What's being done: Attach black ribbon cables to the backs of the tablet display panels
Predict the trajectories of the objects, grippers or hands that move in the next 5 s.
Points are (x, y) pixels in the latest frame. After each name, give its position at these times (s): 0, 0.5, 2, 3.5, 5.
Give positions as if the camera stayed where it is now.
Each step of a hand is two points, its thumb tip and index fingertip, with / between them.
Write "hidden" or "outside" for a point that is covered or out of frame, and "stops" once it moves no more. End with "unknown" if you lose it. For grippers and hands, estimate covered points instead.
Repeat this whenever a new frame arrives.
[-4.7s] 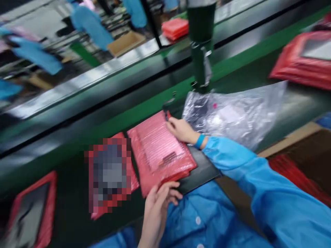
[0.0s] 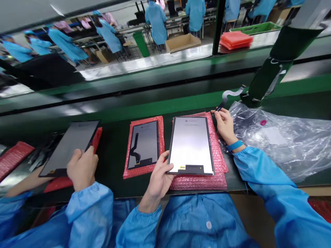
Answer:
black ribbon cable: (227, 95) (228, 112) (198, 144) (192, 145) (188, 148)
tablet display panel: (191, 145) (194, 145) (195, 140) stops
left hand: (163, 158)/(159, 151) (173, 155)/(175, 155) (190, 178)/(196, 172) (192, 179)/(192, 172) (186, 182)/(192, 175)
right hand: (216, 112)/(210, 113) (214, 115)/(216, 115) (190, 167)/(199, 169) (190, 168)/(200, 171) (191, 168)/(198, 173)

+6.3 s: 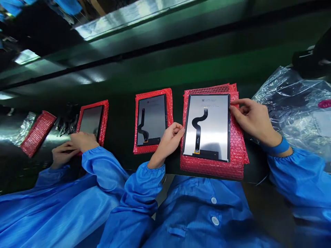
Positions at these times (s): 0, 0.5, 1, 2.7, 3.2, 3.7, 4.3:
black ribbon cable: (197, 125) (199, 122) (146, 118) (142, 114) stops
tablet display panel: (207, 127) (206, 124) (153, 118) (150, 115) stops
pink bubble wrap sleeve: (212, 133) (208, 135) (158, 127) (152, 123) stops
clear plastic bag of cables: (297, 114) (297, 114) (297, 114) (313, 123) (317, 120) (310, 118) (316, 121)
left hand: (186, 128)/(184, 132) (186, 122)/(182, 117) (139, 123)/(126, 111) (196, 120)/(192, 108) (212, 173)/(210, 164) (203, 164)/(205, 157) (207, 167)/(205, 167)
right hand: (232, 107)/(231, 106) (228, 109)/(229, 107) (227, 110)/(228, 107) outside (281, 106)/(283, 106) (274, 102)/(271, 93) (277, 113)/(276, 103)

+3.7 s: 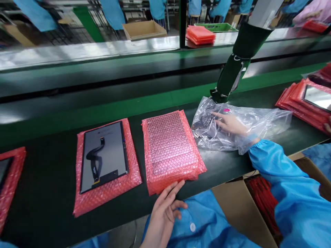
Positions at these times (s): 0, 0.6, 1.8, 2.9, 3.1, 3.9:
black ribbon cable: hidden hidden hidden (159, 139) (159, 138) (165, 144)
left hand: (175, 193)/(177, 184) (179, 195)/(179, 195) (174, 190)/(172, 199) (179, 196)/(178, 198) stops
right hand: (214, 120)/(211, 115) (219, 128)/(216, 121) unknown

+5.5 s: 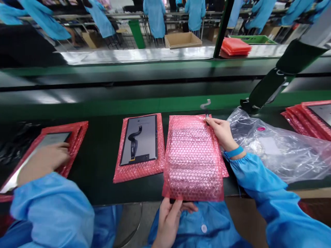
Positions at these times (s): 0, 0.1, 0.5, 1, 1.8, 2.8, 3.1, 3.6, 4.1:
black ribbon cable: (206, 108) (209, 104) (208, 110) (199, 107) (214, 113) (212, 114) (214, 116) (216, 136) (202, 140)
tablet display panel: (193, 162) (197, 182) (182, 181) (166, 180) (197, 147) stops
pink bubble wrap sleeve: (193, 157) (199, 152) (201, 149) (205, 148) (199, 149) stops
right hand: (206, 118)/(204, 122) (209, 112)/(208, 118) (206, 115)/(206, 120) (202, 119)/(202, 121) (216, 119)/(212, 122) (216, 126)/(212, 129) (217, 125)/(213, 126) (202, 144)/(202, 143) (197, 165)/(200, 167)

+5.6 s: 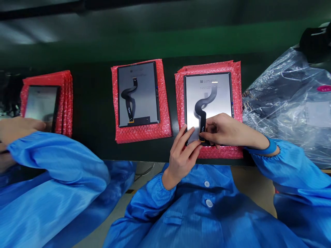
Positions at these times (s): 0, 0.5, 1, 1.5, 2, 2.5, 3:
black ribbon cable: (201, 107) (200, 108) (202, 110) (202, 108) (200, 110) (195, 110) (192, 109)
left hand: (199, 146)/(200, 143) (199, 146)/(201, 143) (199, 146)/(200, 143) (199, 146)/(200, 141) (197, 148)/(201, 141) (196, 154)/(200, 140) (169, 115)/(166, 119)
right hand: (201, 137)/(206, 139) (200, 137)/(207, 140) (200, 138)/(210, 142) (201, 137)/(208, 142) (200, 138)/(210, 142) (198, 136)/(208, 140) (214, 100)/(210, 95)

